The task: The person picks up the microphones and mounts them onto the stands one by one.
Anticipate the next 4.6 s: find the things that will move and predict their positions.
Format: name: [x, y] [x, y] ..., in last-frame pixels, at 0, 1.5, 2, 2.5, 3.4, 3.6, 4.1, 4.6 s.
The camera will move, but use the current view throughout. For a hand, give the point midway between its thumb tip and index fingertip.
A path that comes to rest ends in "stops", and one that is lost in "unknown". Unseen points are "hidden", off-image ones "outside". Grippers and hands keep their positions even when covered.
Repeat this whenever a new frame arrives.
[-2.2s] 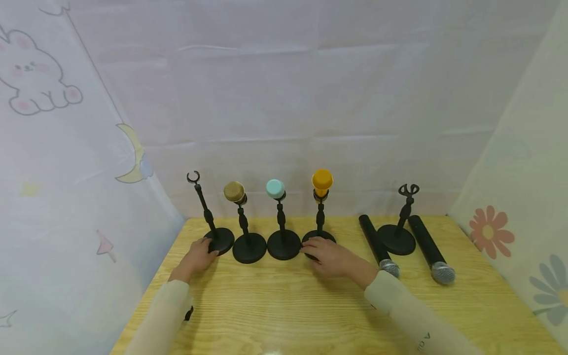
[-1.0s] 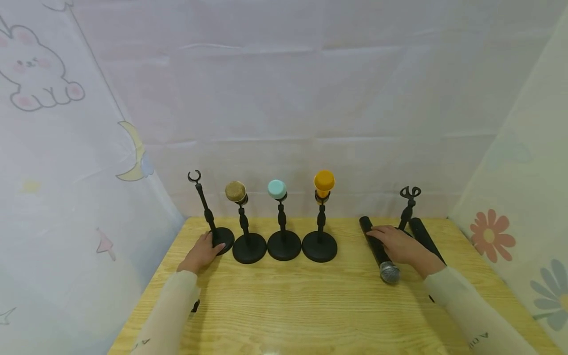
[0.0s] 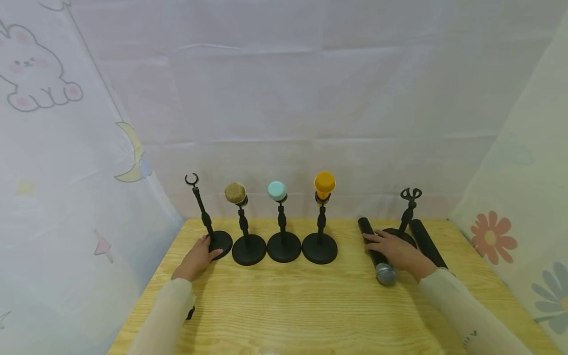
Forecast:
black microphone stand: [207, 222] [203, 233] [203, 238] [204, 243] [211, 251] [214, 252] [222, 255] [230, 258]
black microphone with silver mesh head: [375, 251] [364, 252] [363, 253] [364, 251] stops
left hand: [220, 244] [217, 258] [216, 264] [218, 269] [224, 280] [227, 282] [235, 286] [243, 289]
right hand: [383, 252] [367, 255] stops

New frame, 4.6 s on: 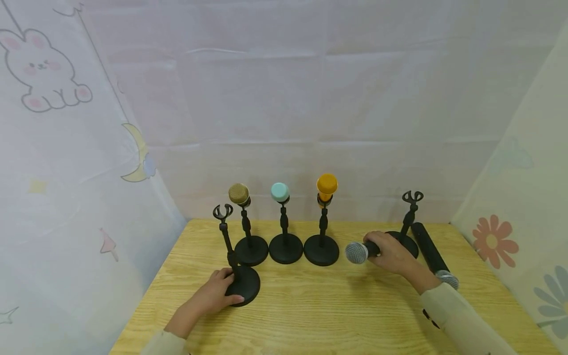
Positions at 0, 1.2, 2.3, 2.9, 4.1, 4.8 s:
black microphone stand: [233, 258] [261, 265] [287, 273] [298, 273] [313, 276] [317, 277]
black microphone with silver mesh head: [368, 249] [370, 248] [370, 242] [367, 236] [354, 222] [339, 215]
left hand: [245, 289] [271, 295] [296, 304] [307, 304] [321, 307] [324, 309]
right hand: [372, 254] [372, 250] [368, 241] [363, 236] [340, 221] [326, 213]

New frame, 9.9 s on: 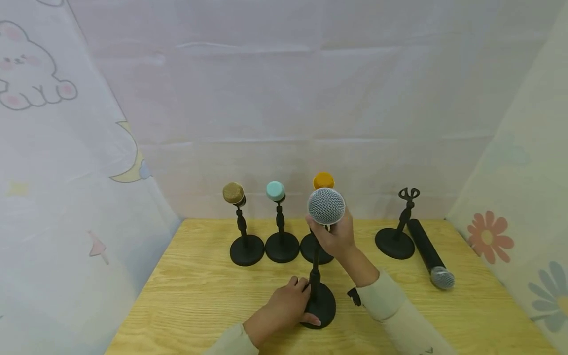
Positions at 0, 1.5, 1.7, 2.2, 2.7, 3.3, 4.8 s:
black microphone with silver mesh head: [326, 212] [322, 213] [321, 213] [319, 217] [315, 222] [317, 222] [323, 232]
right hand: [317, 208] [316, 215] [317, 214] [315, 218] [311, 222] [310, 231] [339, 242]

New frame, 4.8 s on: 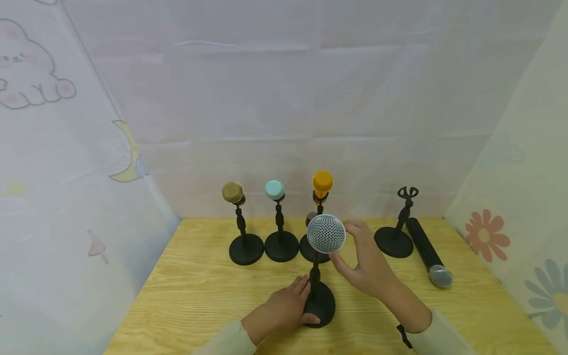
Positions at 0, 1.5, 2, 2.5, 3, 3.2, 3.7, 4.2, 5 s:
black microphone with silver mesh head: [322, 231] [322, 230] [322, 230] [322, 230] [320, 232] [319, 234] [317, 244] [315, 249] [314, 256]
left hand: [322, 304] [319, 275] [329, 277] stops
right hand: [338, 241] [321, 300] [319, 303] stops

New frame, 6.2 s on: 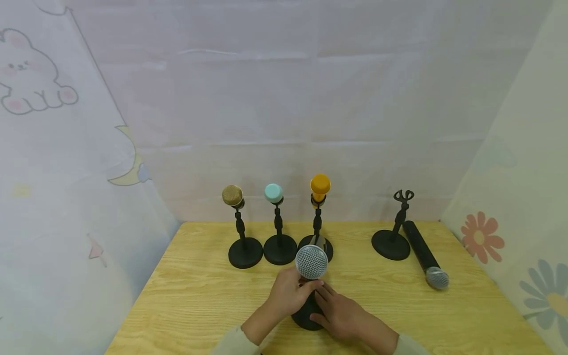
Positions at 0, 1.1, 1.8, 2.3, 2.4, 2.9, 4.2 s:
black microphone stand: [311, 285] [312, 286] [313, 286] [313, 286] [313, 286] [309, 286] [277, 279]
black microphone with silver mesh head: [313, 256] [313, 257] [313, 257] [313, 257] [313, 257] [309, 255] [270, 251]
left hand: [326, 278] [317, 301] [321, 308] unknown
right hand: [317, 307] [322, 302] [326, 302] [326, 301] [326, 301] [332, 302] [402, 272]

